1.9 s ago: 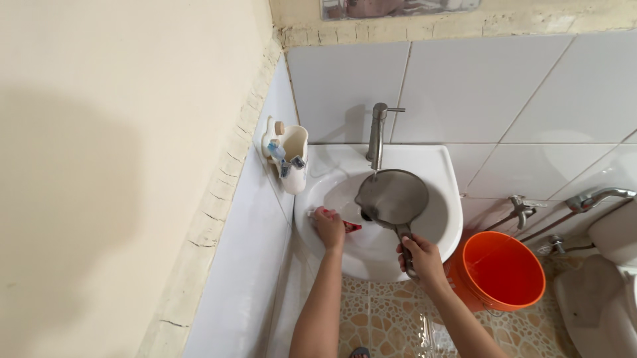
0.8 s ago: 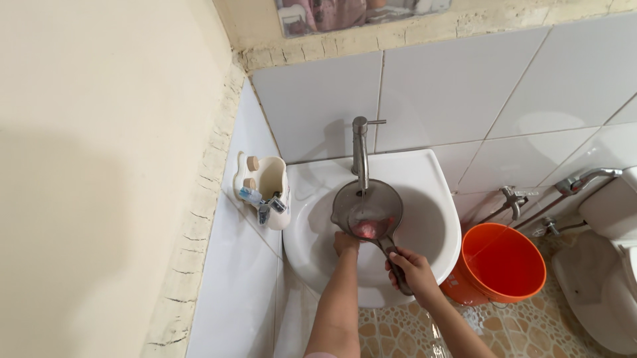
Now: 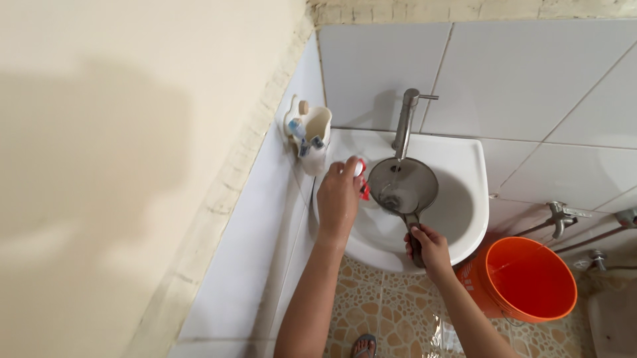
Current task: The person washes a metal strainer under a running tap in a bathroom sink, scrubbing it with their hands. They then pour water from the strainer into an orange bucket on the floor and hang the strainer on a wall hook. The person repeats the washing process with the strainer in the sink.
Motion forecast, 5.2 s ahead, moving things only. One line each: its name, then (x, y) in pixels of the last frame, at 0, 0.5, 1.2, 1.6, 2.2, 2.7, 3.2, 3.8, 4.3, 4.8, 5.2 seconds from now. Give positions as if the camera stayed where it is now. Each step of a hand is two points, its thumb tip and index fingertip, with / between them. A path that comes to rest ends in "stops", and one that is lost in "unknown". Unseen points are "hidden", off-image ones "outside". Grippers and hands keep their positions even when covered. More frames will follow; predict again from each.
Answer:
translucent gray water dipper: (403, 187) (394, 185) (390, 185) (387, 185) (391, 184) (395, 187) (402, 188) (398, 191) (394, 191) stops
red toothpaste tube with white cap: (362, 180) (346, 102) hidden hidden (314, 124) stops
left hand: (359, 178)/(356, 159) (337, 99)/(335, 77) (321, 110)/(326, 111) (326, 115)/(328, 114) (380, 199)/(369, 191) (394, 222)/(394, 226) (397, 221)/(399, 230) (400, 227)/(398, 233) (399, 229)/(398, 234) (396, 225)/(397, 232) (401, 226)/(393, 237)
right hand: (415, 229)/(408, 229) (403, 225)/(396, 226) (399, 225)/(391, 227) (398, 224)/(391, 227) (396, 227)/(391, 230) (399, 234)/(396, 227) (404, 232)/(399, 229) (405, 229)/(398, 229) (405, 229)/(396, 229) (402, 227)/(394, 229) (400, 226)/(393, 228)

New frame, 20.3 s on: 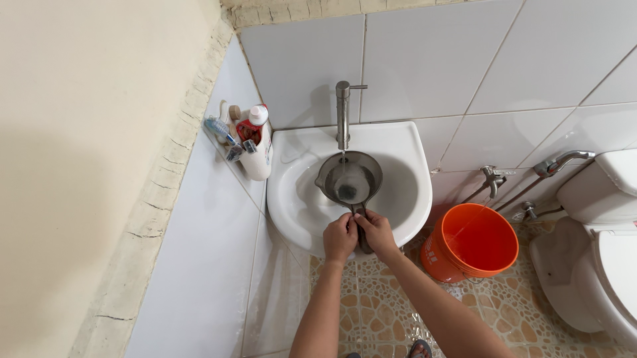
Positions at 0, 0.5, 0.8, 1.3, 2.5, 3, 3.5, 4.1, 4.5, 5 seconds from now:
translucent gray water dipper: (350, 179) (351, 179) (352, 177) (353, 178) (358, 181) (457, 208) (536, 340) (490, 186) (563, 196) (584, 296)
steel sink faucet lever: (358, 87) (358, 87) (358, 87) (357, 86) (343, 96) stops
left hand: (352, 217)/(354, 218) (352, 216)/(354, 217) (344, 186)/(337, 177) (372, 109)/(366, 84) (344, 134)/(332, 118) (402, 208)/(394, 197) (471, 281)/(478, 286) (443, 187)/(426, 182) (441, 199)/(430, 198) (494, 256)/(494, 263)
right hand: (358, 214)/(353, 218) (359, 213)/(352, 215) (358, 212)/(352, 219) (355, 214)/(352, 221) (365, 220)/(360, 225) (463, 274)/(453, 266) outside (491, 212)/(486, 222) (573, 228)/(558, 229) (590, 339)/(578, 337)

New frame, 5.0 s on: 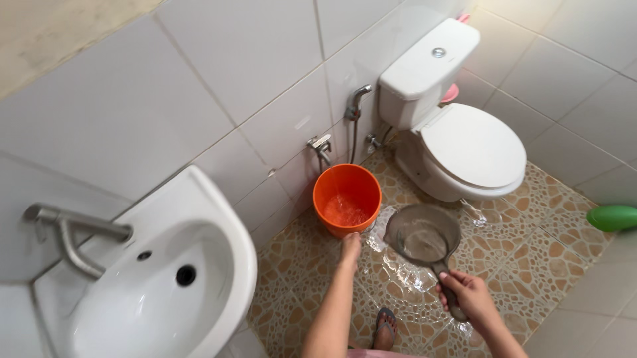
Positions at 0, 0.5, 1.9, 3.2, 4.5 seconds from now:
translucent gray water dipper: (424, 236) (385, 109) (448, 58) (437, 132) (351, 197)
left hand: (358, 230)/(363, 235) (349, 135)/(342, 142) (376, 113)/(380, 116) (391, 166)/(396, 165) (315, 215)/(318, 219)
right hand: (443, 274)/(436, 277) (388, 137)/(389, 150) (415, 107)/(422, 106) (432, 181)/(430, 185) (360, 211)/(363, 217)

